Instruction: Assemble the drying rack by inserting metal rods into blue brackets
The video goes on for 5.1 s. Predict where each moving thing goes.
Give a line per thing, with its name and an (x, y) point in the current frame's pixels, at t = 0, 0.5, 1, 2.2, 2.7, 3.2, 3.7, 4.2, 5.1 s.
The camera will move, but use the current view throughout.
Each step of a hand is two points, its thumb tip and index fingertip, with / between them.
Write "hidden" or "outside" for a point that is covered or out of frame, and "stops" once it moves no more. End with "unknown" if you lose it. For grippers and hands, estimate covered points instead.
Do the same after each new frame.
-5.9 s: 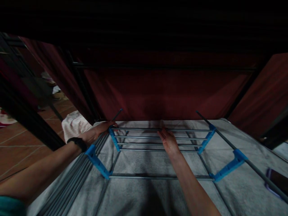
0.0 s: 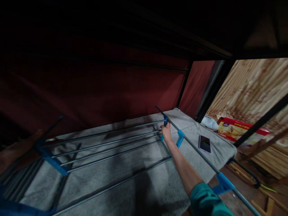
metal drying rack with blue brackets: (126, 153) (121, 159) (121, 160) (134, 150) (134, 150) (134, 151) stops
right hand: (161, 126)/(164, 117) (161, 127)/(165, 119) (164, 133)/(166, 125) (162, 130)/(161, 129) (162, 130)/(161, 128) (162, 129)/(161, 129) (161, 135)/(162, 131) (159, 139)/(160, 136) (161, 135)/(160, 135)

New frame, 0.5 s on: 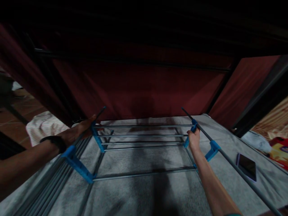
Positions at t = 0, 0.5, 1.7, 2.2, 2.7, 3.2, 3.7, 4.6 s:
metal drying rack with blue brackets: (144, 152) (144, 153) (157, 147) (157, 147) (156, 148) stops
right hand: (189, 131)/(194, 123) (190, 139)/(194, 131) (188, 135)/(187, 133) (188, 134)/(187, 133) (188, 134)/(187, 133) (186, 140)/(187, 135) (183, 144)/(184, 141) (185, 140)/(184, 140)

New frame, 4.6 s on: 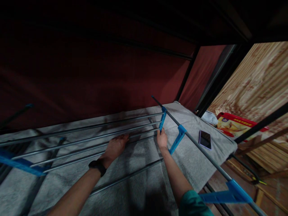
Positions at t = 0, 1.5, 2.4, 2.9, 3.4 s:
metal drying rack with blue brackets: (128, 149) (129, 150) (131, 150) (126, 153) (115, 157)
left hand: (127, 140)/(128, 139) (124, 146)/(128, 143) (124, 147)/(129, 142) (120, 148)/(125, 145) (79, 164)/(79, 161)
right hand: (159, 130)/(158, 130) (157, 137)/(159, 135) stops

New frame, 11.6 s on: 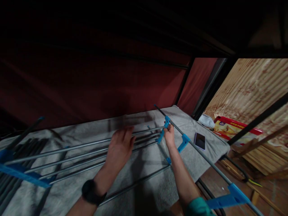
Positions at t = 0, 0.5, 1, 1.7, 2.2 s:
left hand: (133, 140)/(135, 129) (146, 132)/(143, 132) (145, 130)/(144, 130) stops
right hand: (164, 129)/(167, 121) (163, 126)/(164, 119) (162, 126)/(162, 120) stops

